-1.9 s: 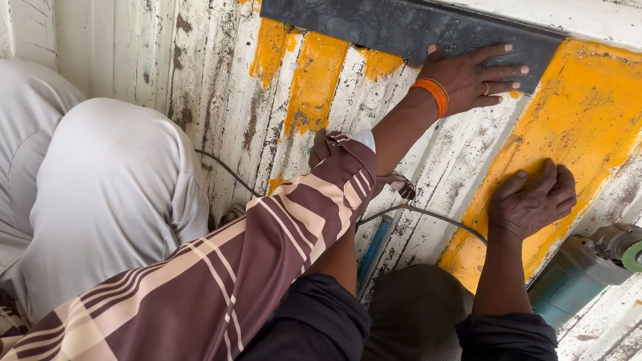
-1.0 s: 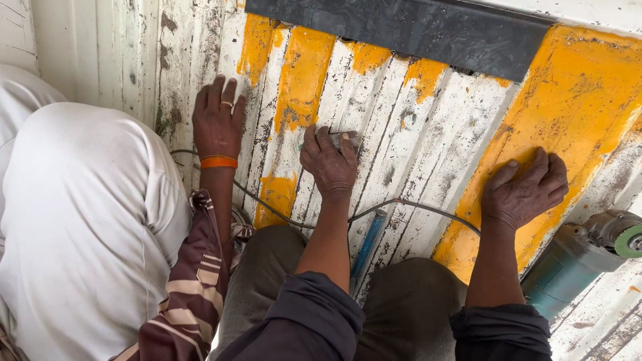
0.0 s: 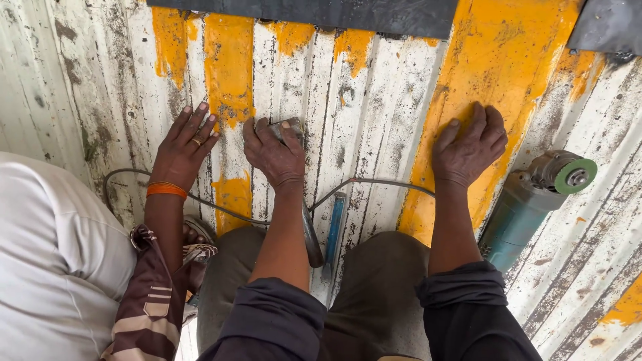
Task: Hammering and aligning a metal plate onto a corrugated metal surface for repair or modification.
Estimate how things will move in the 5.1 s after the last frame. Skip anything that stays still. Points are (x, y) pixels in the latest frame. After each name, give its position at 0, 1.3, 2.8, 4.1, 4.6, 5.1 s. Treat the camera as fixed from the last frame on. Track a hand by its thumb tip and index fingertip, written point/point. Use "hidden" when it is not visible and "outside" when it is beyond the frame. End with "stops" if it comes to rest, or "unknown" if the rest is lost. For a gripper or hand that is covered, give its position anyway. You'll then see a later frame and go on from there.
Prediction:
right hand: (456, 121)/(480, 105) (433, 96)/(432, 82) (427, 94)/(426, 89) (425, 87)/(425, 83) (421, 98)/(421, 89) (300, 108)/(291, 101)

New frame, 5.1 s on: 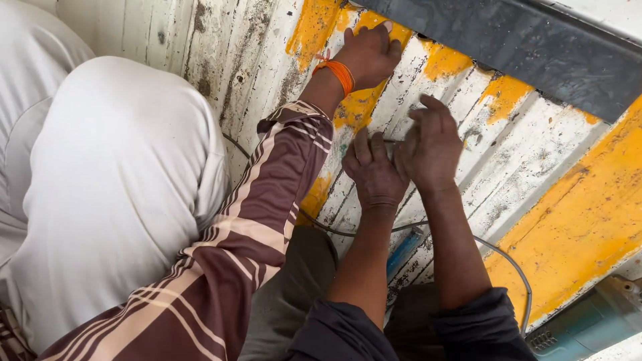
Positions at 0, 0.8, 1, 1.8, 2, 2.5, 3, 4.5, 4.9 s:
left hand: (400, 41)/(392, 24) outside/(375, 0) (392, 59)/(394, 44) (495, 80)/(510, 43) (502, 74)/(515, 55) (509, 70)/(527, 47) (374, 34)/(377, 31) (281, 31)/(289, 12) (282, 12)/outside
right hand: (421, 122)/(417, 113) (450, 83)/(453, 76) (495, 98)/(485, 92) (554, 132)/(576, 122) (567, 137)/(601, 122) (608, 113)/(620, 94) (463, 204)/(463, 193) (542, 172)/(511, 148) (454, 183)/(544, 166)

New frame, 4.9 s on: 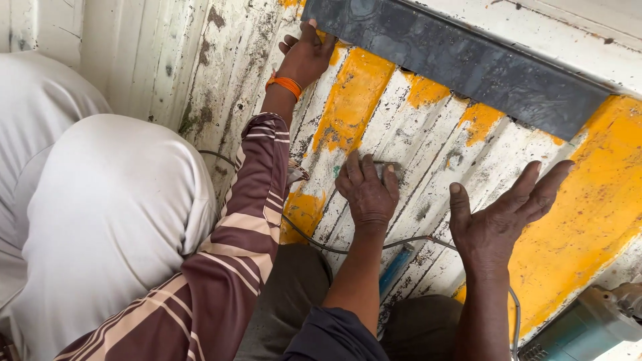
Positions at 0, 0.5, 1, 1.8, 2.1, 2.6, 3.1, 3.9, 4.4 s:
left hand: (295, 32)/(321, 19) (314, 10)/(326, 12) (402, 35)/(393, 64) (397, 164)/(374, 151) (394, 164)/(372, 150) stops
right hand: (456, 188)/(541, 169) (459, 209)/(521, 148) (503, 183)/(485, 159) (565, 183)/(544, 176) (580, 215)/(526, 175) (389, 221)/(392, 179) (413, 207)/(413, 177) (414, 198)/(420, 175) (414, 197)/(422, 175)

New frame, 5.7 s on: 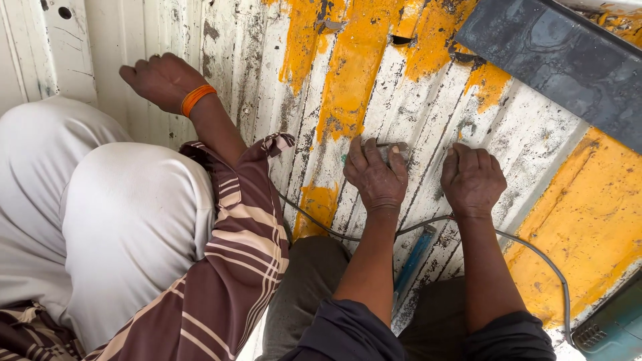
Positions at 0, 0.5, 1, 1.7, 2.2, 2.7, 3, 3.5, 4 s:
left hand: (393, 151)/(371, 139) (393, 149)/(370, 138) (392, 148)/(369, 136) (391, 147)/(368, 136) (392, 147)/(370, 136) (406, 153)/(388, 138) (403, 139)/(432, 116) (393, 148)/(369, 137) (393, 147)/(370, 137)

